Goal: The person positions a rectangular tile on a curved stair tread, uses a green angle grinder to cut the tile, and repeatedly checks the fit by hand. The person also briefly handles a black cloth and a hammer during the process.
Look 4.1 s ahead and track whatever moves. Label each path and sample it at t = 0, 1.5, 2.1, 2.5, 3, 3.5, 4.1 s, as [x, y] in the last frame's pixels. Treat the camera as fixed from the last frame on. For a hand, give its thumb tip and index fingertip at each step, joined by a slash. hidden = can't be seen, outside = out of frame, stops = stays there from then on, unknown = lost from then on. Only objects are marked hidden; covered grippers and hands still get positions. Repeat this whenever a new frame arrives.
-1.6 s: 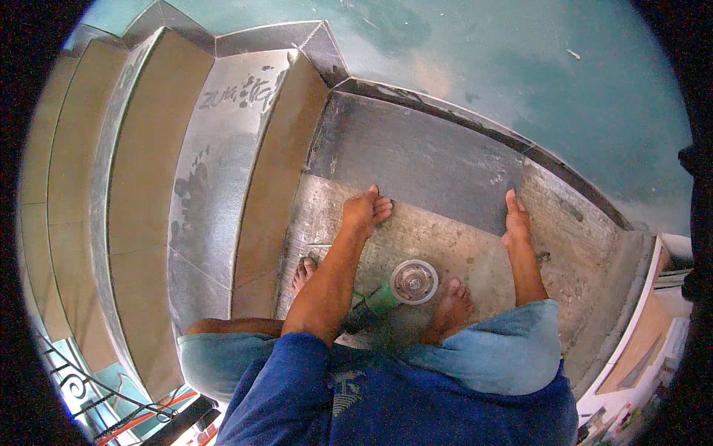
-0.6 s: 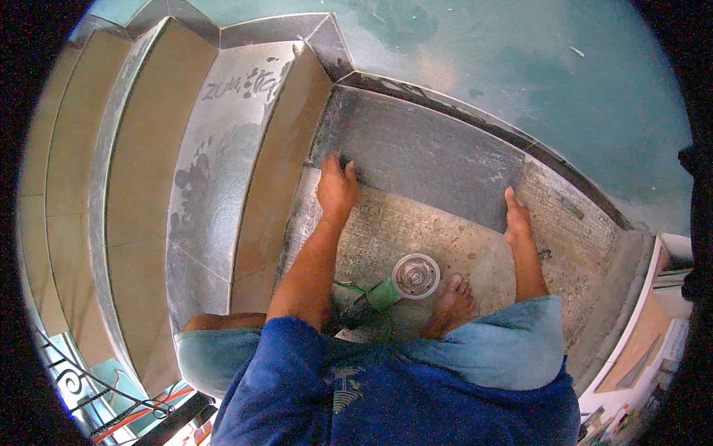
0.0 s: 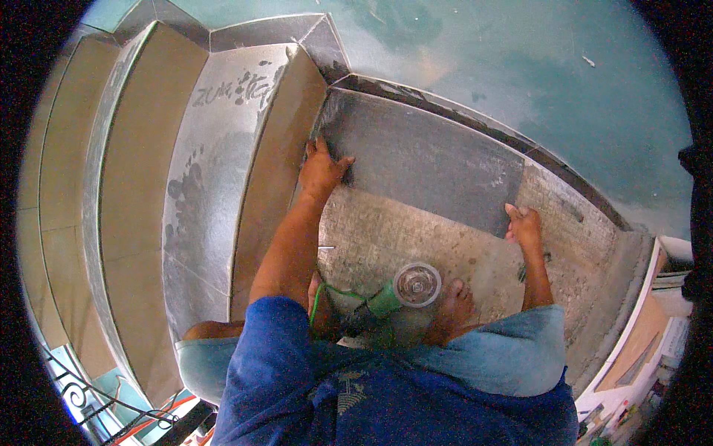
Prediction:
left hand: [349, 161]/[317, 137] [359, 129]/[328, 114] [323, 172]/[308, 178] [360, 194]/[367, 207] [374, 188]/[382, 198] [380, 203]/[380, 206] [385, 203]/[388, 205]
right hand: [508, 205]/[511, 216] [511, 210]/[511, 223] [507, 212]/[505, 222] [503, 216]/[500, 225] [505, 217]/[502, 229] [498, 216]/[495, 224] [495, 211]/[494, 222]

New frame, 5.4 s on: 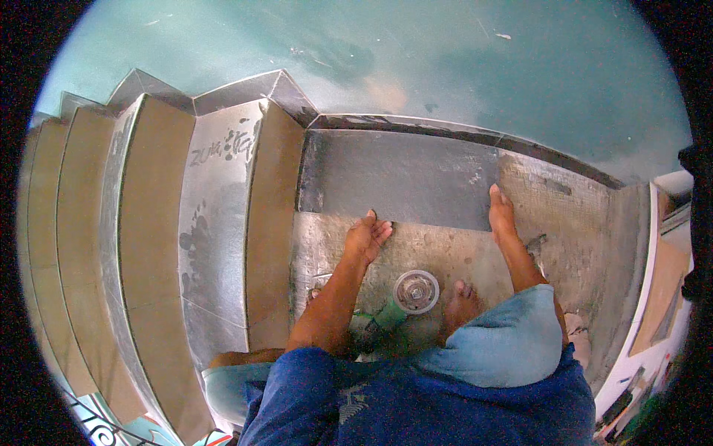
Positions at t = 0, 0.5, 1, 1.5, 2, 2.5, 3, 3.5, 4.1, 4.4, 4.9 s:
left hand: [371, 212]/[376, 218] [372, 213]/[376, 220] [373, 212]/[378, 218] [369, 211]/[375, 218] [369, 208]/[376, 214] [371, 209]/[377, 215] [370, 207]/[381, 215] [372, 207]/[381, 214] [399, 253]/[397, 255] [386, 318]/[401, 298] [408, 318]/[396, 287]
right hand: [494, 185]/[493, 186] [493, 186]/[494, 192] [492, 185]/[493, 188] [491, 182]/[486, 187] [491, 182]/[489, 185] [492, 182]/[489, 185] [491, 182]/[487, 186] [492, 183]/[487, 186] [490, 184]/[487, 186] [487, 189]/[491, 202] [490, 198]/[501, 221]

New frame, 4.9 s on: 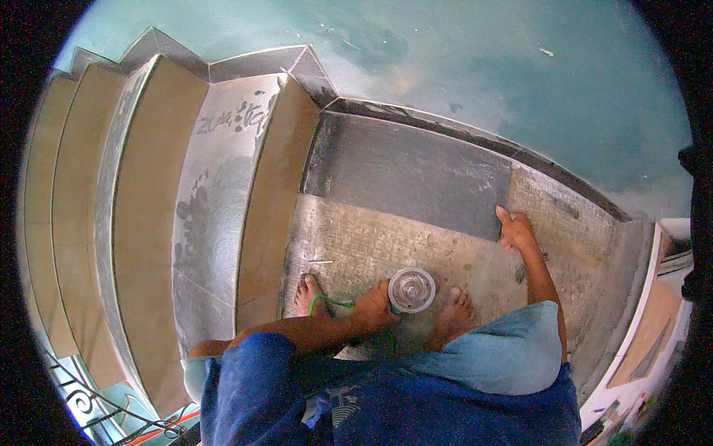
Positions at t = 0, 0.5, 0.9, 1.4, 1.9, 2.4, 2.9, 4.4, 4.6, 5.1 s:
green angle grinder: [382, 309] [399, 228] [365, 183] [382, 193] [380, 200] [378, 189] [364, 210] [354, 250] [362, 250] [361, 252]
left hand: [399, 316]/[391, 283] [415, 221]/[411, 205] [376, 156]/[384, 160] [352, 275]/[376, 247] [368, 259]/[365, 212] [368, 239]/[351, 205] [373, 270]/[352, 218] [363, 278]/[365, 266] [368, 276]/[368, 262] [357, 308]/[345, 307]
right hand: [497, 208]/[505, 232] [460, 238]/[454, 235] [360, 188]/[355, 179] [402, 174]/[388, 179] [398, 183]/[381, 190] [380, 182]/[374, 180] [355, 209]/[363, 200] [342, 253]/[360, 246] [352, 252]/[378, 251] [357, 253]/[381, 251]

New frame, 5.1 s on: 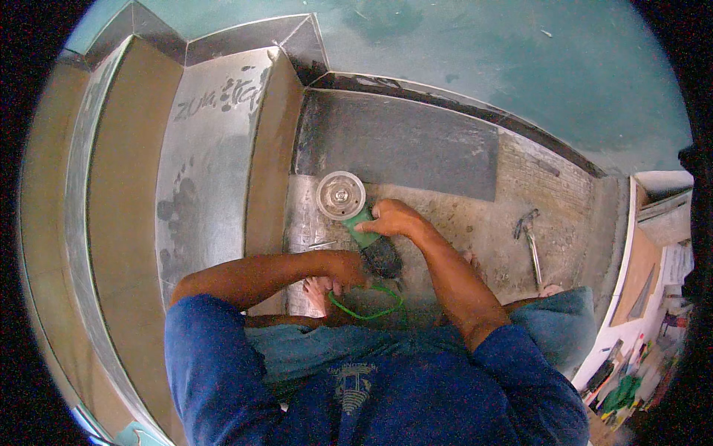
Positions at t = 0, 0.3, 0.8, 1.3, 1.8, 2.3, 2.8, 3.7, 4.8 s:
left hand: [368, 287]/[353, 289] [378, 283]/[370, 267] outside unknown
right hand: [360, 230]/[382, 225] [389, 213]/[404, 206] unknown

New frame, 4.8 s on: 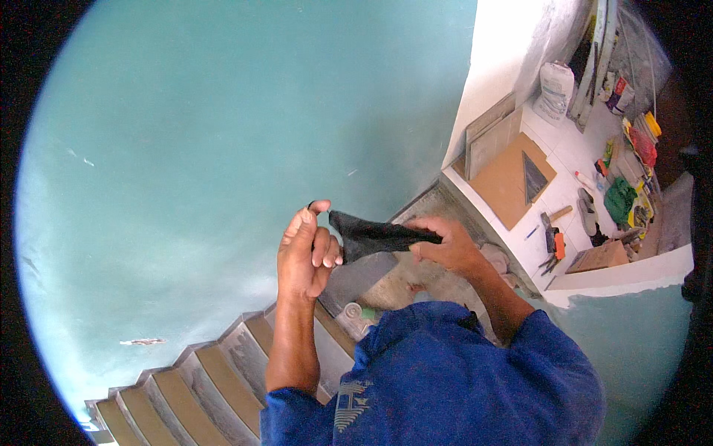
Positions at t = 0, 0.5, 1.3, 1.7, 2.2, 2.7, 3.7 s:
black cloth face mask: [377, 235] [384, 248] [407, 280] [432, 277] [428, 266] [411, 272] hidden
left hand: [304, 211]/[327, 208] [328, 225]/[350, 217] [346, 241]/[375, 227] [384, 257]/[412, 249] [358, 239]/[381, 229] [340, 245]/[362, 236] outside
right hand: [416, 250]/[408, 234] [438, 244]/[425, 241] [439, 305]/[432, 296] [462, 273]/[454, 282] [480, 256]/[473, 256] [457, 272]/[454, 263] [622, 327]/[603, 344]

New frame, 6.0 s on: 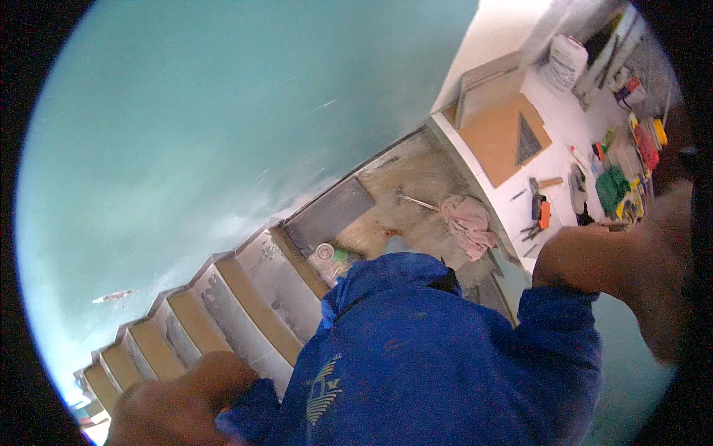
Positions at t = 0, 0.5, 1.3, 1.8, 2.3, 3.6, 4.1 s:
green angle grinder: [340, 255] [340, 255] [340, 255] [340, 255] [340, 255] [320, 244] [324, 238]
left hand: outside outside [364, 340]/[376, 325] [362, 341]/[362, 337] [369, 329]/[369, 330] [334, 257]/[334, 246] [336, 257]/[328, 250]

